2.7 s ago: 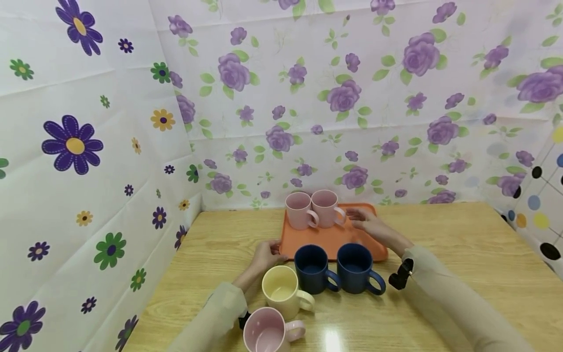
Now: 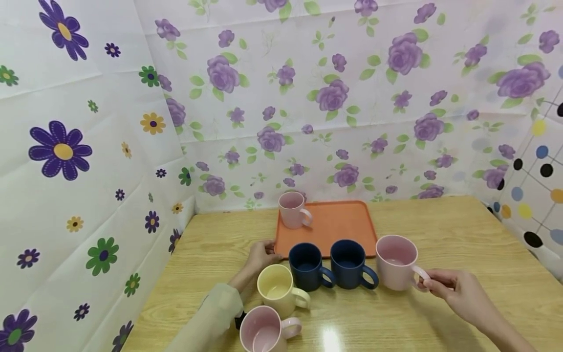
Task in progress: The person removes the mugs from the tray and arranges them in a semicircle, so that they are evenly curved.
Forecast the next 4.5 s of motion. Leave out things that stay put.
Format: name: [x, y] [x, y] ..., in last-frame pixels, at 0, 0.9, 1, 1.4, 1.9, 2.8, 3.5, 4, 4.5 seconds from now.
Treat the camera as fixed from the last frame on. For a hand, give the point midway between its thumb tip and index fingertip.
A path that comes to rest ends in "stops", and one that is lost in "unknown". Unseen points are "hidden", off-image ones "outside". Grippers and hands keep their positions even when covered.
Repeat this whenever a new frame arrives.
pink mug: [397, 262] [398, 278] [398, 278] [389, 283] stops
right hand: [412, 275] [415, 295] [414, 296] [414, 279] [395, 244] [331, 217] [311, 211] [304, 218] [296, 224]

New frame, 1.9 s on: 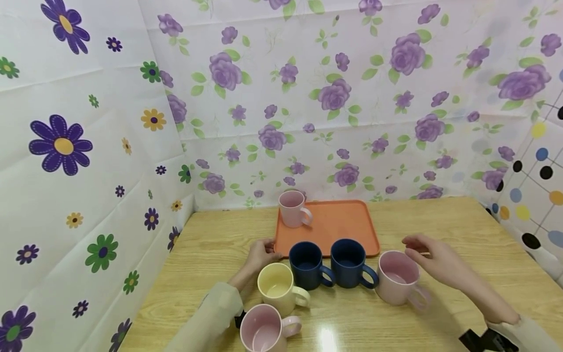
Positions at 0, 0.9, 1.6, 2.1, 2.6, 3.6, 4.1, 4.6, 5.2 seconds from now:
pink mug: [293, 208] [293, 208] [293, 208] [293, 208] [297, 213] [300, 199] [306, 204] [328, 217] [350, 234]
right hand: [396, 244] [332, 217] [312, 211] [305, 217] [297, 223] [305, 206] [315, 215] [341, 231] [367, 249]

